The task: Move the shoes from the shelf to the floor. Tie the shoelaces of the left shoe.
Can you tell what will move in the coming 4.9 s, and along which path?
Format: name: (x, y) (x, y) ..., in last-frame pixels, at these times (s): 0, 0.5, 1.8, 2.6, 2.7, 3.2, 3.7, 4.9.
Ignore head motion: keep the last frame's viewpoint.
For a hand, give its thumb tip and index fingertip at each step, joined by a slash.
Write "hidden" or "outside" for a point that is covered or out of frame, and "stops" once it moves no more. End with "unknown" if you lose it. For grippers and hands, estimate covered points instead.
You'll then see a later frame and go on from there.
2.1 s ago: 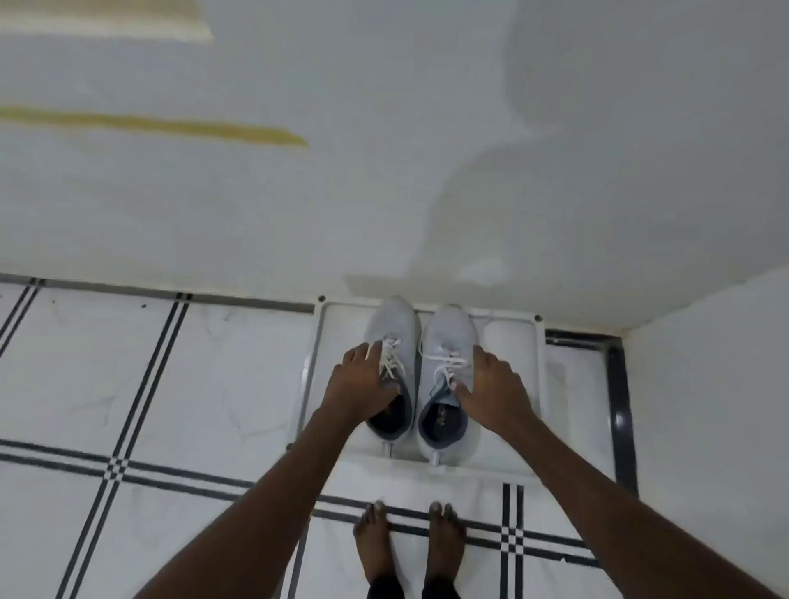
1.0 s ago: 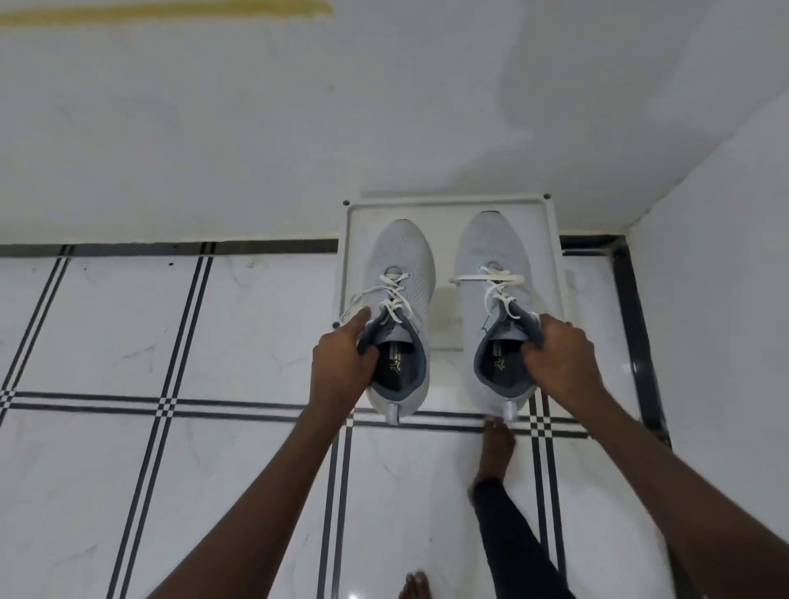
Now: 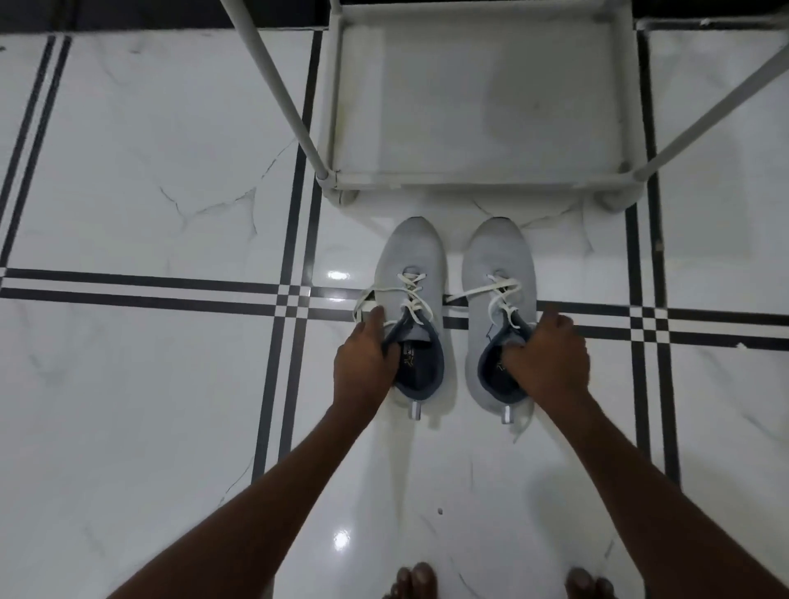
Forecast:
grey sneaker with white laces: (412, 311) (363, 306) (337, 332) (341, 331) (341, 331) (329, 342) (333, 338) (333, 331)
left hand: (392, 343)/(382, 311) (355, 316)/(335, 309) (266, 325)/(264, 320) (296, 329)/(299, 340) (297, 332)/(298, 337) (298, 266)/(306, 252) (339, 293)/(336, 304) (310, 333)/(297, 309)
right hand: (514, 346)/(547, 323) (385, 321)/(373, 297) (385, 327)/(414, 319) (388, 317)/(401, 336) (395, 316)/(406, 335) (349, 269)/(358, 278) (330, 253)/(335, 246) (383, 309)/(378, 290)

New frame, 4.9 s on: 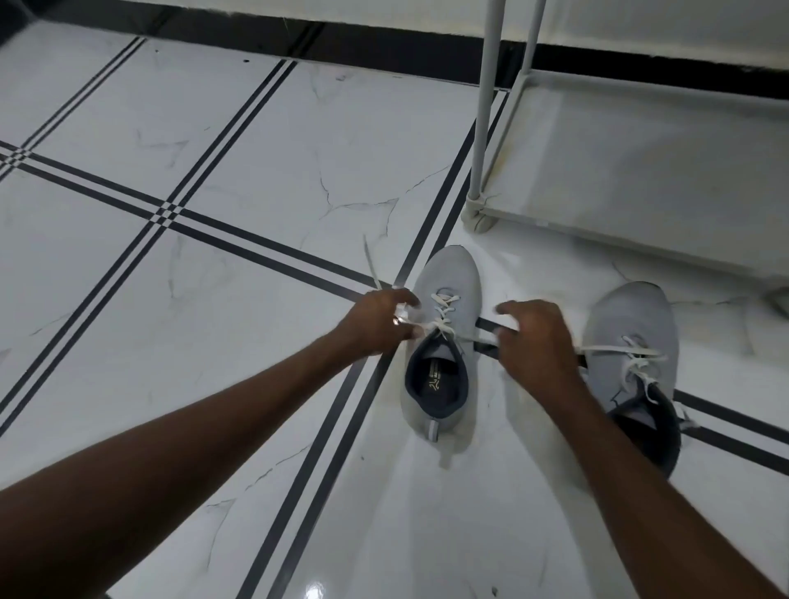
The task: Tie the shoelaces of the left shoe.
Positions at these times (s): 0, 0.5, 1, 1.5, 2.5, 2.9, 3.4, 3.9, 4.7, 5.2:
left hand: (421, 332)/(413, 308) (400, 328)/(408, 332) (382, 338)/(382, 345) (430, 298)/(435, 298) (453, 309)/(458, 319) (450, 313)/(450, 319) (450, 323)/(438, 324) (408, 329)/(395, 333) (389, 344)/(393, 350) (436, 344)/(422, 338)
right hand: (500, 335)/(498, 315) (473, 334)/(484, 348) (507, 331)/(502, 349) (462, 309)/(455, 313) (448, 317)/(449, 301) (457, 316)/(460, 316) (463, 325)/(455, 326) (492, 332)/(500, 339) (509, 348)/(512, 351) (468, 333)/(469, 330)

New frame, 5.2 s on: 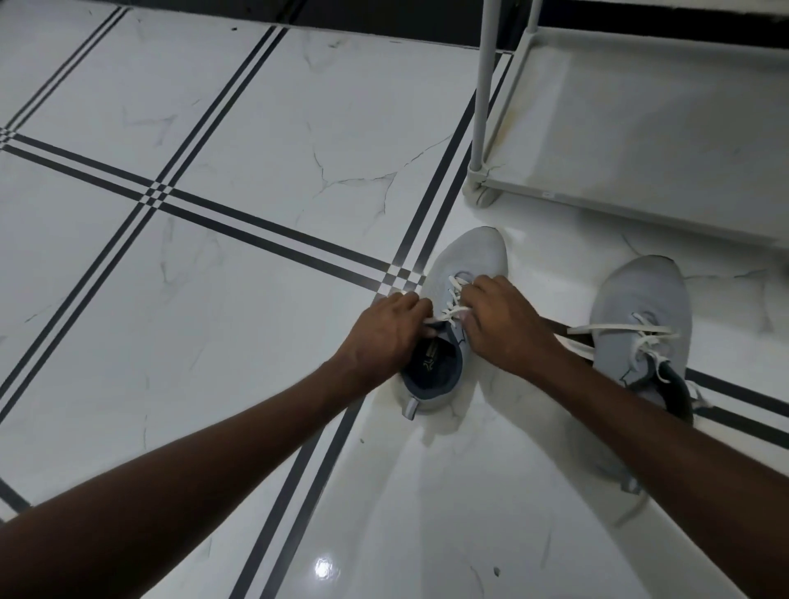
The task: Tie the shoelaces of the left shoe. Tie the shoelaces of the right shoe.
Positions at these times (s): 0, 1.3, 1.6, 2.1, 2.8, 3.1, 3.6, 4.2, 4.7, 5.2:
grey sneaker with white laces: (451, 321) (469, 326) stops
grey sneaker with white laces: (640, 364) (651, 374) (650, 383) (655, 382) (641, 369) (656, 365) (666, 365) (664, 365) (679, 355) (655, 354)
left hand: (436, 324)/(422, 318) (632, 357)/(643, 326) (595, 314)/(593, 307) (620, 353)/(597, 347) (549, 324)/(539, 333) (606, 265)/(598, 266) (686, 327)/(680, 317) (670, 304)/(685, 287) (659, 294)/(655, 303) (656, 302)/(664, 298)
right hand: (470, 311)/(471, 308) (681, 391)/(680, 380) (695, 393)/(713, 409) (697, 375)/(726, 398) (728, 382)/(739, 400) (738, 352)/(750, 363) (734, 277)/(731, 287) (687, 326)/(666, 315) (725, 277)/(748, 318) (665, 321)/(640, 316)

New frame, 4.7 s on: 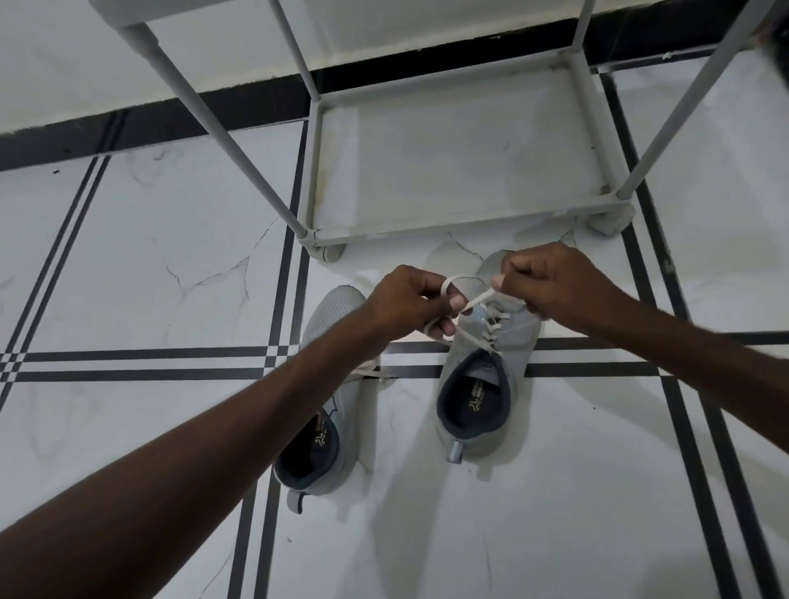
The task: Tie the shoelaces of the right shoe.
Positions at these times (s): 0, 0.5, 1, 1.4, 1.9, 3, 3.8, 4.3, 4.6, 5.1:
grey sneaker with white laces: (486, 353) (483, 353) (487, 352) (467, 350) (470, 356) (470, 366) stops
left hand: (462, 302)/(464, 310) (466, 307)/(472, 301) (419, 328)/(424, 334) (433, 339)/(429, 302) (457, 363)/(441, 364) (415, 311)/(418, 323) (461, 332)/(462, 320) (475, 333)/(488, 336) (474, 327)/(485, 329) (466, 341)/(460, 337)
right hand: (490, 274)/(518, 303) (485, 317)/(466, 321) (532, 293)/(568, 305) (528, 352)/(524, 338) (477, 352)/(496, 371) (514, 325)/(513, 345) (488, 330)/(474, 331) (484, 331)/(471, 324) (485, 335)/(481, 321) (490, 338)/(471, 338)

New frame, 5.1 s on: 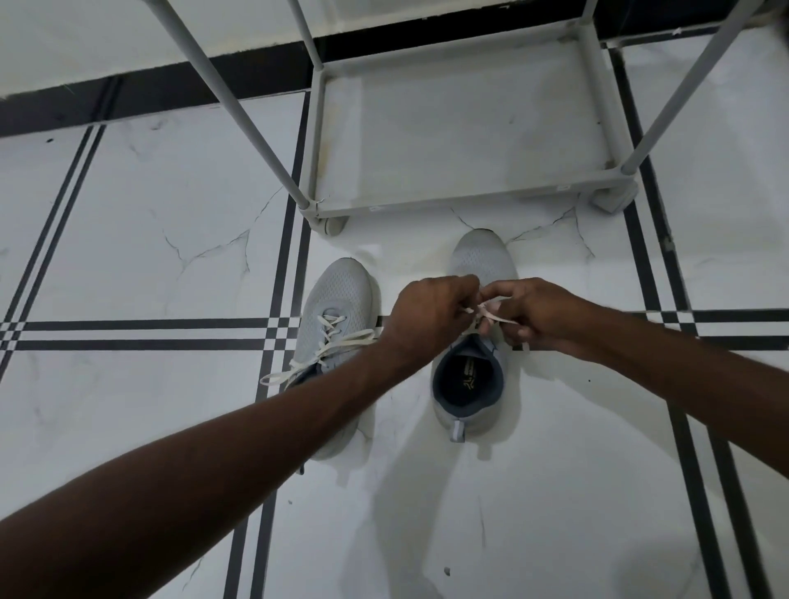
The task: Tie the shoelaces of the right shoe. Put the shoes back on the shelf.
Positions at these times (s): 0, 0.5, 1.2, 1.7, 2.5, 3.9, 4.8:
grey sneaker with white laces: (329, 358) (329, 358) (329, 358) (329, 358) (329, 358) (362, 353) hidden
grey sneaker with white laces: (475, 332) (474, 330) (472, 329) (473, 331) (474, 337) (447, 348) hidden
left hand: (467, 312)/(461, 307) (433, 331)/(423, 333) (390, 351)/(393, 365) (464, 356)/(449, 333) (431, 343)/(433, 343) (347, 403)/(341, 386) unknown
right hand: (490, 309)/(472, 309) (518, 312)/(528, 322) (547, 318)/(538, 327) (490, 337)/(485, 322) (491, 338)/(518, 339) (480, 373)/(483, 357) unknown

